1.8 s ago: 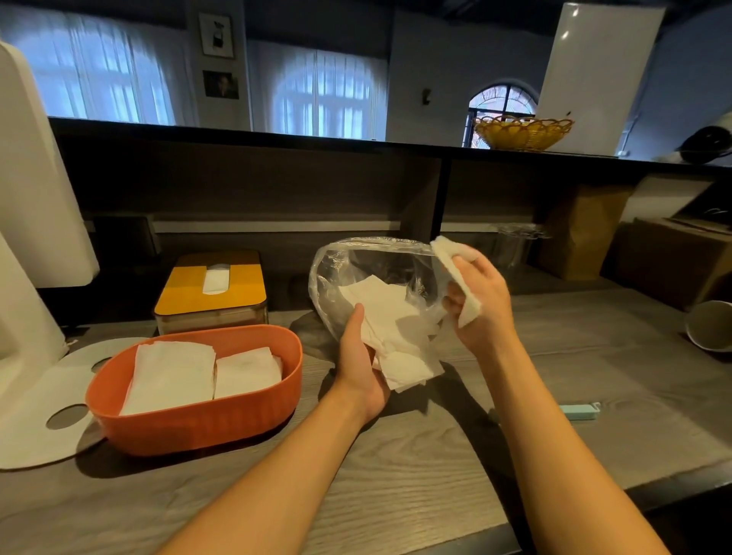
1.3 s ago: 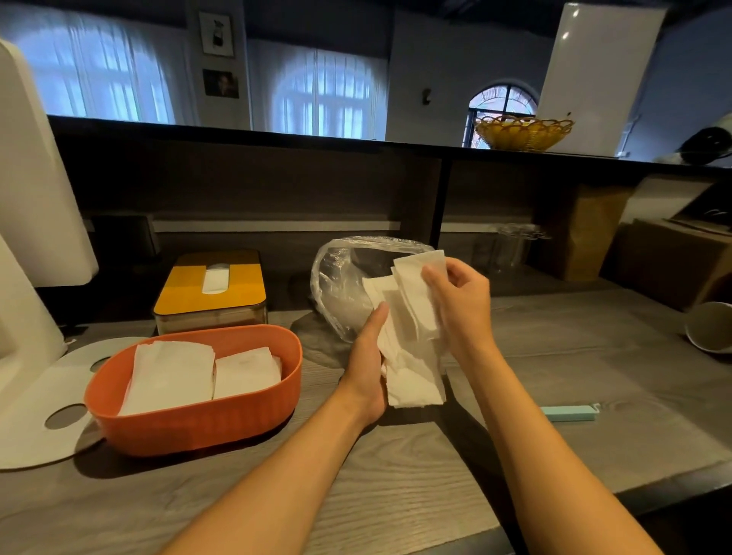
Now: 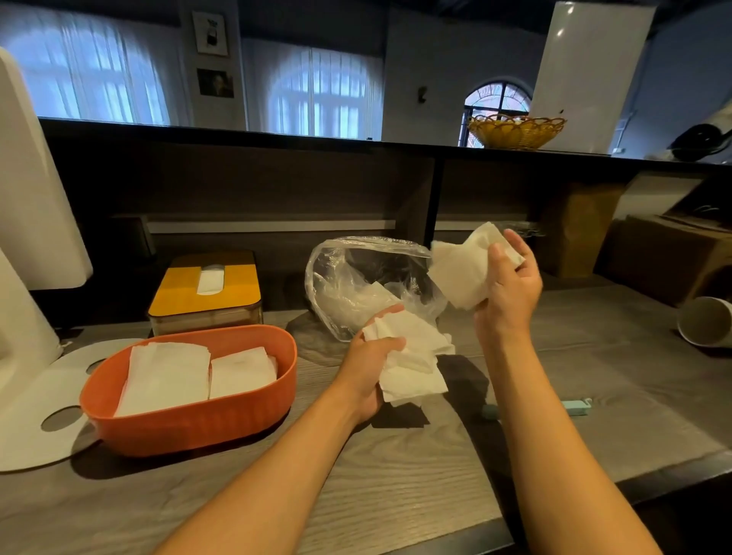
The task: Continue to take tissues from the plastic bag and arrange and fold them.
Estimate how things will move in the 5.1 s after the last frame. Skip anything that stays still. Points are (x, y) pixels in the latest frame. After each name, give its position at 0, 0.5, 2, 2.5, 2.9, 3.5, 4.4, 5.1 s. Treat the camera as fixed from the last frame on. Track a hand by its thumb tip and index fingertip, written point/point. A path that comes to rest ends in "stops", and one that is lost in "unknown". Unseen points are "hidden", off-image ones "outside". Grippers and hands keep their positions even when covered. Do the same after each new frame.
stack of white tissues: (409, 352) (406, 338) (386, 327) (395, 324) (396, 326) (394, 316) (397, 302) (395, 306)
left hand: (408, 343)/(408, 306) (395, 319)/(403, 313) (364, 317)/(372, 304) (386, 317)/(378, 300) (369, 304)/(368, 298) (341, 304)/(372, 293) (389, 318)/(382, 300) (371, 306)/(377, 297)
right hand: (491, 244)/(505, 233) (403, 291)/(402, 281) (448, 261)/(438, 256) (398, 295)/(402, 291) (397, 289)/(403, 281) (413, 274)/(418, 267) (408, 282)/(423, 275) (444, 274)/(454, 266)

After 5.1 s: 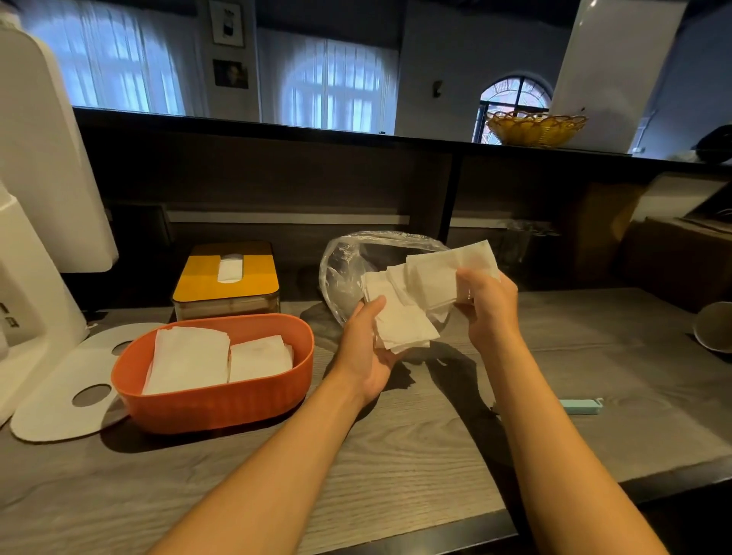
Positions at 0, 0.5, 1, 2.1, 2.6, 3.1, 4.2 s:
stack of white tissues: (409, 300) (410, 301) (405, 299) (391, 316) (432, 313) (439, 328) (394, 316)
left hand: (386, 299)/(392, 290) (390, 297)/(393, 283) (381, 309)/(379, 284) (373, 327)/(363, 290) (383, 289)/(413, 285) (429, 342)/(415, 287) (369, 295)/(390, 283)
right hand: (459, 270)/(469, 262) (427, 277)/(434, 269) (472, 263)/(482, 257) (516, 222)/(509, 206) (434, 264)/(439, 247) (472, 271)/(480, 263) (408, 300)/(404, 288)

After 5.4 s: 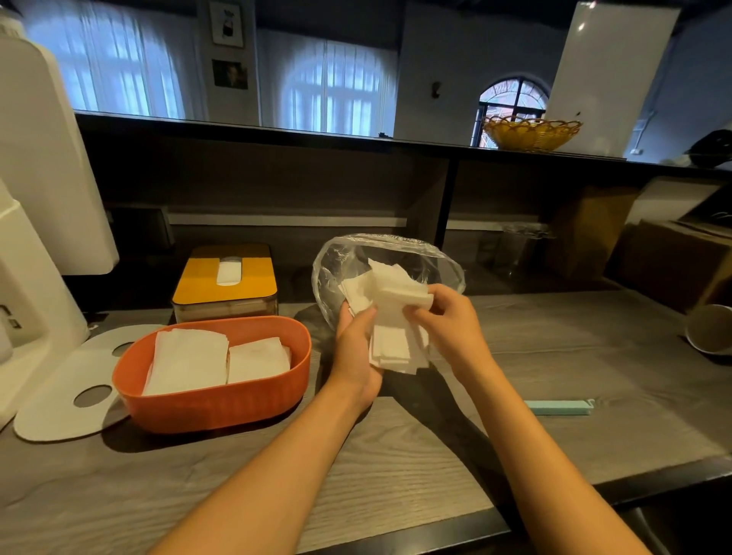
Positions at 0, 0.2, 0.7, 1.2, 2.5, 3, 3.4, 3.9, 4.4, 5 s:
stack of white tissues: (391, 317) (390, 310) (386, 309) (408, 325) (395, 318) (409, 332) (423, 357) (392, 338) (383, 334) (408, 379)
left hand: (378, 309)/(371, 289) (375, 318)/(364, 293) (373, 313)/(364, 289) (378, 307)/(397, 300) (359, 307)/(361, 294) (405, 332)/(398, 301) (421, 356)/(424, 335) (371, 306)/(399, 312) (383, 325)/(373, 317) (395, 371)/(380, 337)
right hand: (406, 306)/(406, 294) (434, 281)/(441, 258) (444, 277)/(441, 269) (425, 304)/(417, 288) (413, 296)/(411, 286) (421, 280)/(418, 280) (429, 297)/(428, 297) (402, 309)/(394, 308) (401, 328)/(388, 328) (430, 385)/(425, 337)

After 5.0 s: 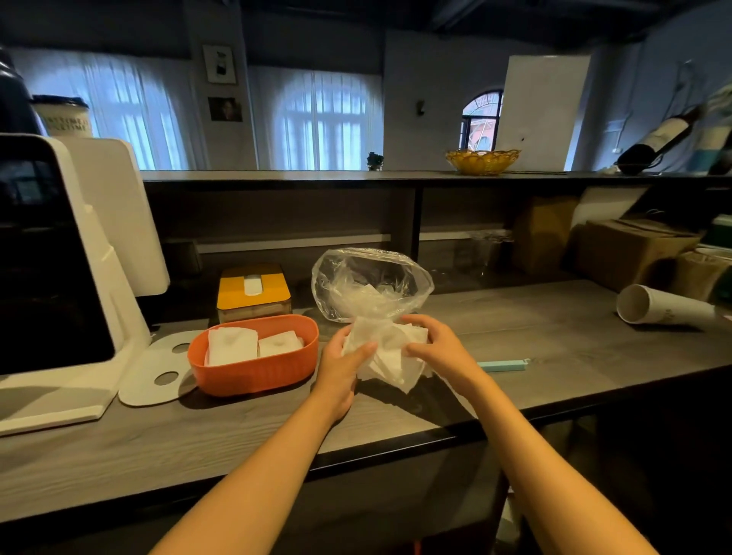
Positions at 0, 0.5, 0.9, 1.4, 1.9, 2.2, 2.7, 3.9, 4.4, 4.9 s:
stack of white tissues: (387, 349) (392, 361) (388, 366) (384, 366) (386, 369) (386, 375) (370, 363) (361, 369) stops
left hand: (376, 343)/(366, 322) (377, 337)/(375, 337) (362, 341)/(375, 343) (366, 343)/(370, 345) (365, 339)/(373, 342) (389, 348)/(385, 337) (365, 359)/(364, 341) (361, 377)/(361, 357) (353, 371)/(357, 349) (354, 356)/(352, 341)
right hand: (402, 352)/(397, 319) (401, 351)/(405, 324) (404, 333)/(405, 337) (398, 337)/(396, 344) (405, 328)/(395, 342) (407, 328)/(391, 345) (403, 332)/(386, 348) (380, 355)/(377, 356) (360, 331)/(357, 338) (357, 322)/(366, 338)

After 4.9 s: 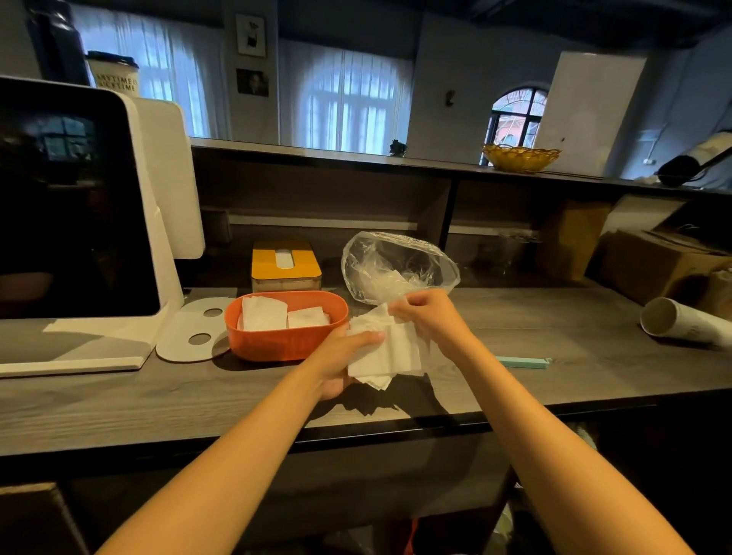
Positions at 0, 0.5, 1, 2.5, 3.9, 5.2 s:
stack of white tissues: (387, 348) (381, 355) (379, 357) (378, 365) (396, 335) (386, 344)
left hand: (385, 337)/(383, 322) (373, 339)/(373, 337) (375, 325)/(373, 336) (366, 337)/(369, 341) (365, 326)/(380, 322) (384, 350)/(379, 319)
right hand: (390, 305)/(397, 321) (410, 252)/(404, 252) (397, 246)/(392, 252) (424, 275)/(421, 276) (402, 341)/(402, 327) (387, 352)/(391, 323)

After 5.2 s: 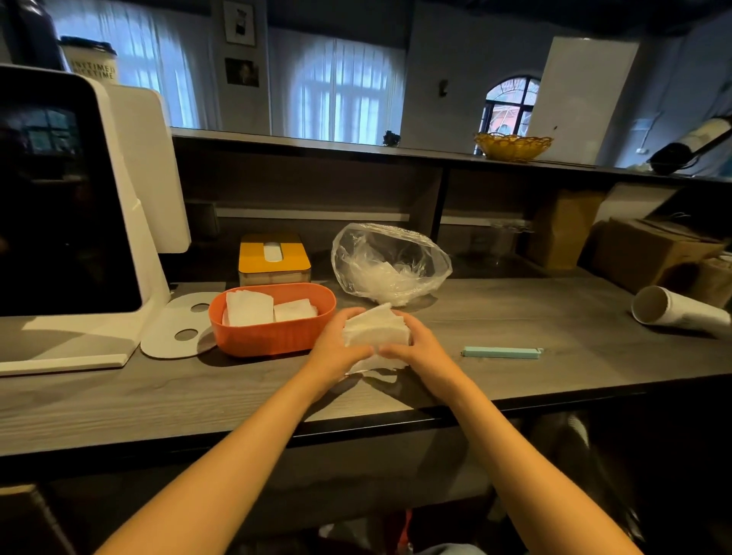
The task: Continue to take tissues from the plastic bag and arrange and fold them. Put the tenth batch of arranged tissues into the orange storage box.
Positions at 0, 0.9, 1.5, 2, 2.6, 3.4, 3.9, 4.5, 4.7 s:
stack of white tissues: (376, 336) (383, 348) (372, 324) (315, 289) (303, 295) (301, 307) stops
clear plastic bag of tissues: (389, 264) (389, 264) (389, 264) (389, 264) (389, 264) (389, 264) (389, 264) (414, 277) (410, 277)
left hand: (375, 343)/(369, 312) (354, 312)/(361, 310) (370, 315)/(367, 294) (315, 279)/(310, 276) (299, 296)/(288, 301) (276, 242)/(279, 268) (383, 246)/(343, 261) (377, 271)/(371, 276) (372, 273)/(372, 272)
right hand: (377, 344)/(381, 315) (401, 316)/(392, 319) (391, 278)/(381, 289) (325, 263)/(325, 272) (316, 287)/(322, 278) (311, 244)/(301, 272) (402, 257)/(388, 269) (410, 250)/(393, 268) (399, 259)/(386, 269)

